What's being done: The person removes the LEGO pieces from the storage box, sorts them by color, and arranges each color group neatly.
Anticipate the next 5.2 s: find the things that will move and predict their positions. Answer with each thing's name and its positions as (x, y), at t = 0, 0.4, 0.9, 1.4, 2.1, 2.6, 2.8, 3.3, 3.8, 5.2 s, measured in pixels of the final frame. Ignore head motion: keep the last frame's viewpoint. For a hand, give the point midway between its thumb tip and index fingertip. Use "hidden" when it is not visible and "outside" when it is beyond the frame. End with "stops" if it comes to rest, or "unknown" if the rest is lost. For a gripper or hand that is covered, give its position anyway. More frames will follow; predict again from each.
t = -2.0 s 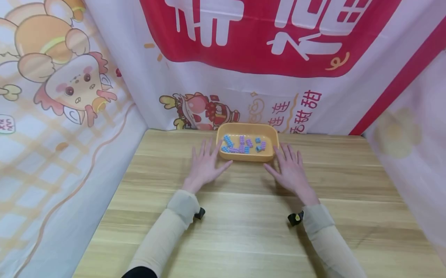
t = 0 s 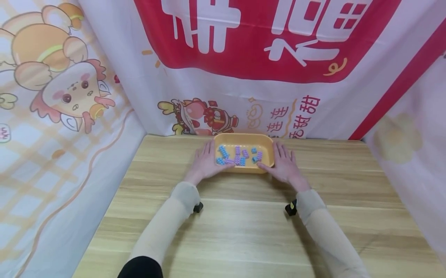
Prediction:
orange plastic storage tray: (243, 153) (241, 157) (238, 162) (235, 167) (231, 175) (229, 179) stops

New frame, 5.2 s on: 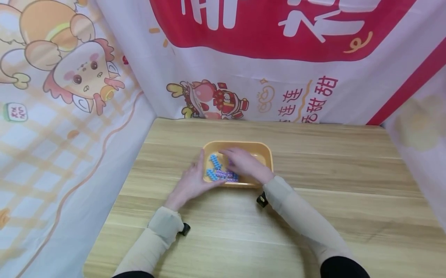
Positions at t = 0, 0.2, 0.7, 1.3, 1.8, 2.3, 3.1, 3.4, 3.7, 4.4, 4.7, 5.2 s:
long blue LEGO piece with side pegs: (216, 161) (216, 161) (216, 159) (224, 159) (237, 150) (260, 140) (288, 151) (289, 157) stops
right hand: (219, 159) (216, 159) (212, 161) (218, 162) (231, 152) (255, 142) (283, 152) (285, 157) (284, 161) (284, 158) (273, 152) (241, 169)

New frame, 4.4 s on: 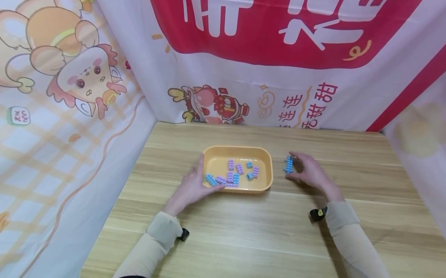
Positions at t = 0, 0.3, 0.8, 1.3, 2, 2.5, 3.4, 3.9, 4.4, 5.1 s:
rectangular blue LEGO brick: (236, 179) (236, 179) (236, 179) (236, 179) (236, 179) (238, 178) (256, 158) (294, 157) (310, 165) (310, 166)
right hand: (283, 163) (273, 157) (241, 173) (235, 180) (232, 180) (233, 180) (251, 161) (289, 157) (305, 165) (306, 166)

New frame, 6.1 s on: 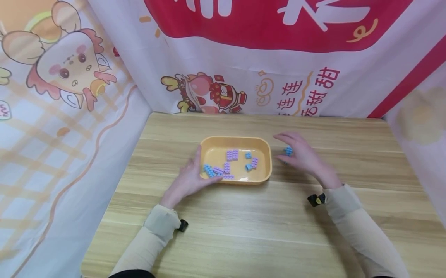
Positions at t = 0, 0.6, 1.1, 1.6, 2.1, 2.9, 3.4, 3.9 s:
long blue LEGO piece with side pegs: (209, 171) (209, 171) (209, 171) (209, 171) (209, 169) (215, 160) (233, 149) (256, 145)
right hand: (271, 147) (229, 158) (213, 165) (206, 170) (204, 169) (209, 161) (228, 150) (251, 145)

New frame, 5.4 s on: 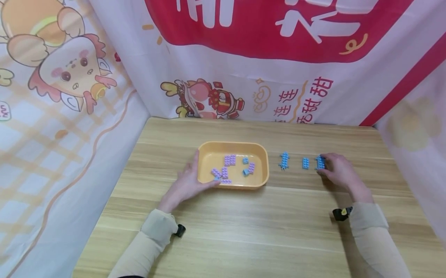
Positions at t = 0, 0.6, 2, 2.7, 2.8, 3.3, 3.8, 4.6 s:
small square blue LEGO brick: (245, 161) (245, 161) (245, 160) (247, 156) (251, 155) (278, 151) (303, 160) (326, 161)
right hand: (316, 162) (306, 150) (241, 163) (242, 159) (246, 157) (274, 151) (298, 160) (324, 164)

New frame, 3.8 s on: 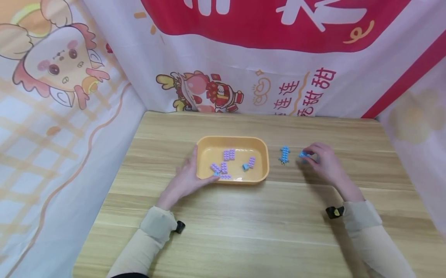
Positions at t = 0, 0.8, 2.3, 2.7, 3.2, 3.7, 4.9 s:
small square blue LEGO brick: (304, 155) (327, 156) (331, 159) (330, 159) (329, 158) hidden (330, 159)
right hand: (299, 155) (326, 159) (327, 159) (325, 160) (325, 159) (302, 145) (241, 168)

